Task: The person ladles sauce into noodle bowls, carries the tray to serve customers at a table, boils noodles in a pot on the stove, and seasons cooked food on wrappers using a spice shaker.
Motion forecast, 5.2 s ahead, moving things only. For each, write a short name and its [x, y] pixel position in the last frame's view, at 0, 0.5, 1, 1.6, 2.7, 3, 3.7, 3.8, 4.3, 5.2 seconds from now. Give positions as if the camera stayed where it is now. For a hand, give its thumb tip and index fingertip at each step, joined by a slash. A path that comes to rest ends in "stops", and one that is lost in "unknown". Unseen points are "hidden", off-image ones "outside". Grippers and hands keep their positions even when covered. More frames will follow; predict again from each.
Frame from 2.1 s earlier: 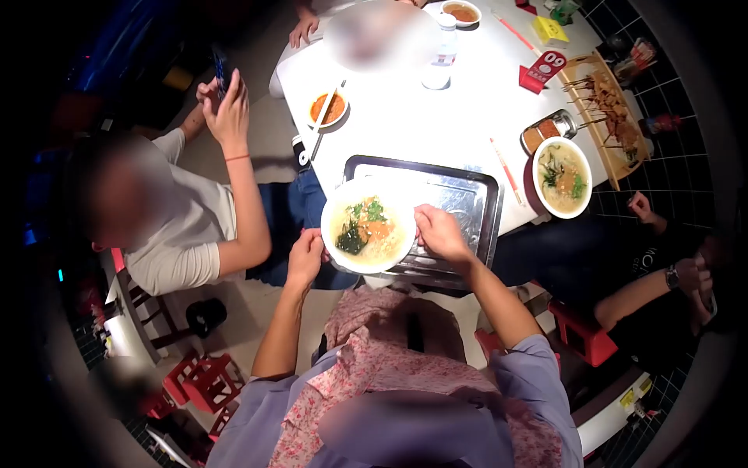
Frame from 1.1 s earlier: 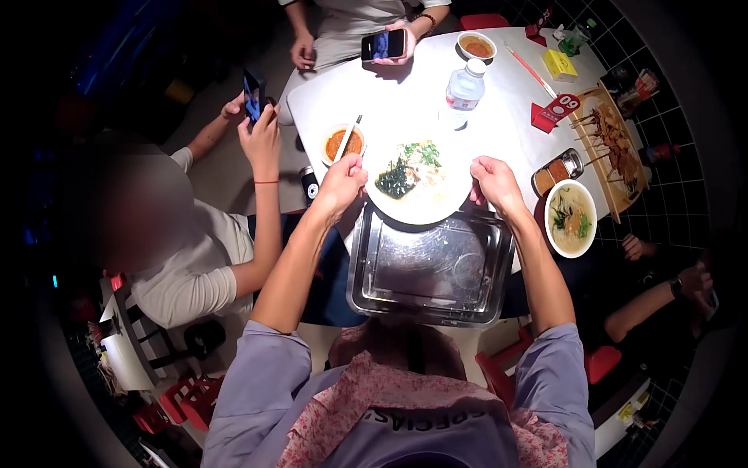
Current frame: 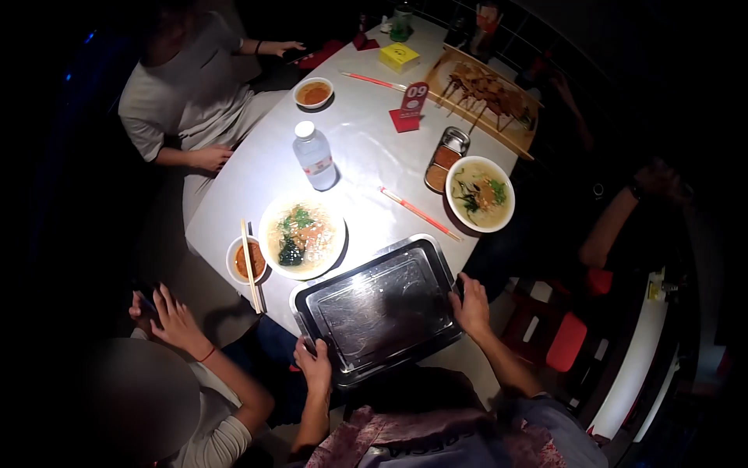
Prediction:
rectangular steel serving tray: [380, 310] [385, 331] [513, 439] outside outside outside outside outside outside outside
left hand: [317, 338]/[298, 332] [336, 389]/[323, 380] outside/[512, 467] outside outside outside outside outside outside outside
right hand: [451, 293]/[458, 275] [482, 341]/[480, 337] outside outside outside outside outside outside outside outside

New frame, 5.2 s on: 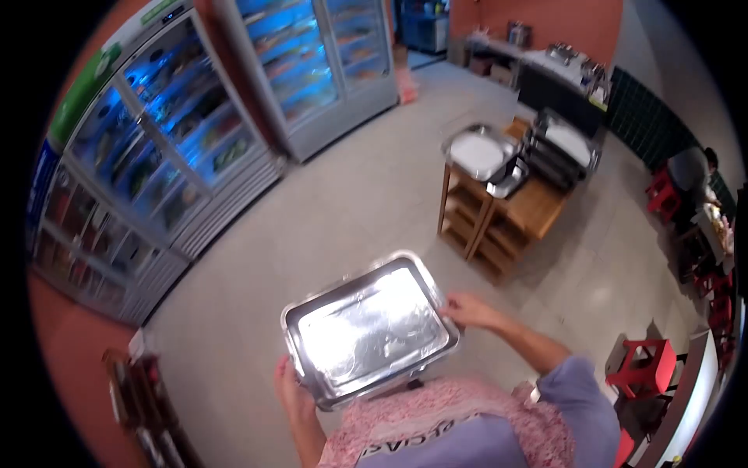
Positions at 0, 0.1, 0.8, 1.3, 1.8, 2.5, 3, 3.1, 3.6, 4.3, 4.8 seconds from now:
rectangular steel serving tray: [369, 329] [365, 264] [379, 77] [414, 43] [429, 29] [440, 17] [425, 13] [422, 11] [401, 9] [368, 10] [341, 14]
left hand: [289, 356]/[290, 349] [285, 277]/[286, 272] [341, 76]/[341, 77] [392, 37]/[394, 38] [410, 25]/[411, 26] [425, 14]/[426, 15] [413, 12]/[412, 13] [411, 9]/[410, 10] [391, 9]/[390, 10] [359, 10]/[358, 11] [334, 14]/[334, 15]
right hand: [437, 304]/[444, 304] [431, 250]/[439, 255] [411, 78]/[417, 85] [437, 49]/[439, 53] [450, 33]/[451, 36] [456, 20]/[457, 21] [439, 13]/[441, 14] [436, 11]/[437, 12] [409, 8]/[411, 9] [376, 9]/[378, 10] [347, 13]/[348, 13]

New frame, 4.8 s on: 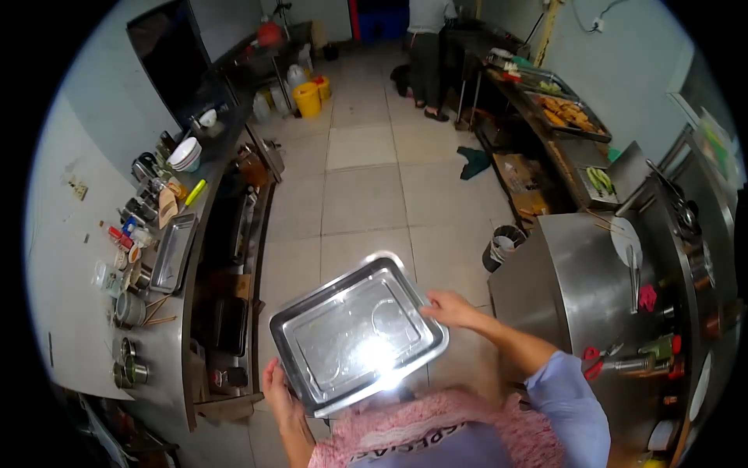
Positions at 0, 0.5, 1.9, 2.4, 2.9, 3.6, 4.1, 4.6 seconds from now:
rectangular steel serving tray: [358, 333] [333, 123] [327, 32] [325, 24] [321, 19] [299, 28] stops
left hand: [277, 364]/[277, 356] [288, 133]/[287, 133] [309, 35]/[307, 37] [309, 28]/[308, 29] [308, 23]/[307, 24] [293, 32]/[291, 34] [294, 24]/[294, 26] [286, 15]/[284, 17]
right hand: [422, 310]/[434, 308] [388, 123]/[397, 126] [347, 30]/[351, 30] [340, 21]/[342, 21] [334, 16]/[335, 17] [305, 23]/[306, 24] [278, 24]/[273, 23] [270, 30]/[267, 30]

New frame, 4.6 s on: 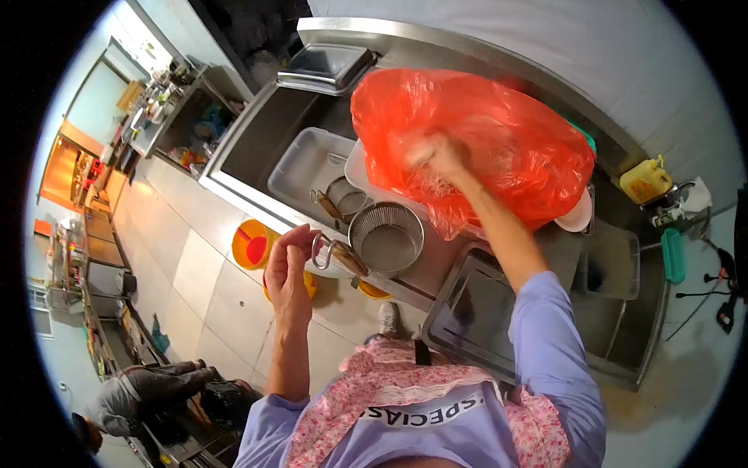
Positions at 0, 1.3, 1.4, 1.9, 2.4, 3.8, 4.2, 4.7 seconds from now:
bunch of white rice noodles: [430, 170] [422, 118] [410, 129] [441, 115] [411, 100] outside outside [393, 225]
left hand: [292, 246]/[305, 232] [413, 108]/[432, 111] [404, 118]/[424, 118] [426, 101]/[436, 94] [412, 90]/[421, 84] outside outside [382, 233]/[401, 205]
right hand: [422, 152]/[425, 136] [423, 137]/[435, 95] [418, 149]/[429, 109] [493, 104]/[491, 92] [538, 116]/[531, 116] [499, 100]/[495, 100] [498, 148]/[496, 141] [445, 191]/[439, 175]

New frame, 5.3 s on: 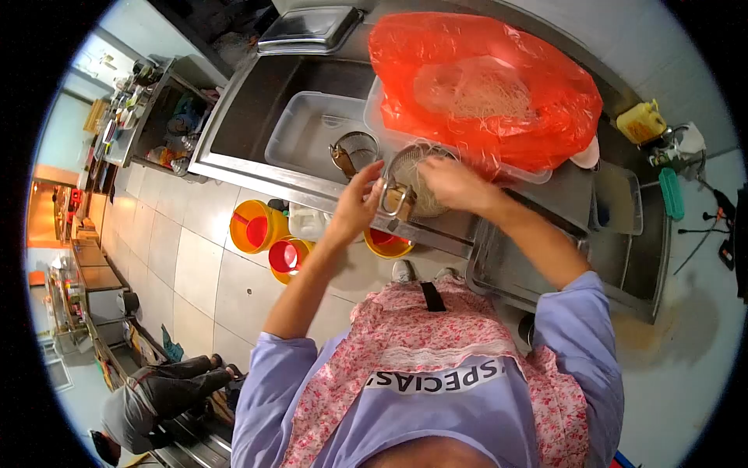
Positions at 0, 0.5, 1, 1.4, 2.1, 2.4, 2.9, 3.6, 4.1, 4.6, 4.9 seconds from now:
steel noodle strainer basket with wooden handle: [421, 180] [429, 193] [380, 313] [391, 453] outside outside outside outside outside hidden hidden
bunch of white rice noodles: [418, 181] [432, 195] [385, 310] outside outside outside outside outside hidden hidden hidden
left hand: [381, 185]/[376, 160] [425, 229]/[409, 213] [376, 380]/[356, 371] outside outside unknown
right hand: [436, 186]/[422, 176] [425, 156]/[421, 145] [389, 318]/[377, 319] [377, 451]/[373, 446] outside outside outside outside outside [359, 447]/[364, 440] [366, 447]/[371, 440]

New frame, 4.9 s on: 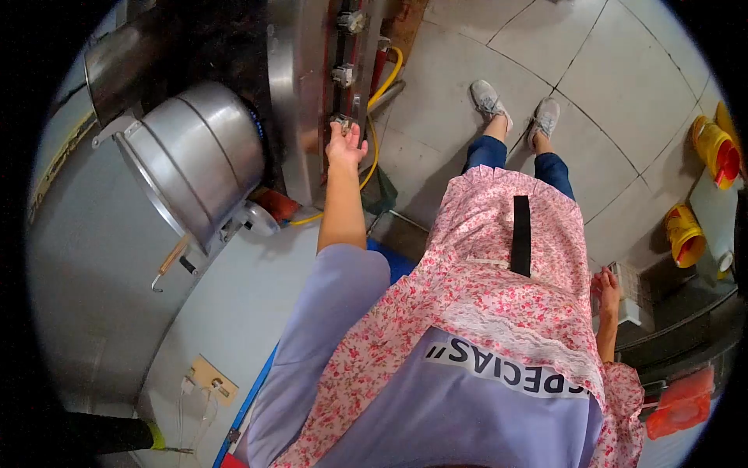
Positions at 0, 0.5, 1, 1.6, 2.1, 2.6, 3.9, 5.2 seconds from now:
steel noodle strainer basket with wooden handle: hidden hidden hidden [171, 245] [179, 241] [147, 315] hidden hidden
metal stove knob: [341, 124] [332, 126] [342, 140] [342, 140] [342, 140] [342, 140] hidden hidden
left hand: [332, 122]/[344, 126] [325, 122]/[336, 127] [328, 148]/[339, 149] [132, 321]/[140, 310] [144, 315]/[147, 296] [167, 353]/[163, 345] unknown
right hand: [604, 273]/[603, 267] [600, 273]/[597, 270] [618, 261]/[614, 259] [647, 259]/[648, 245] [636, 266]/[635, 254] [648, 268]/[643, 269] unknown

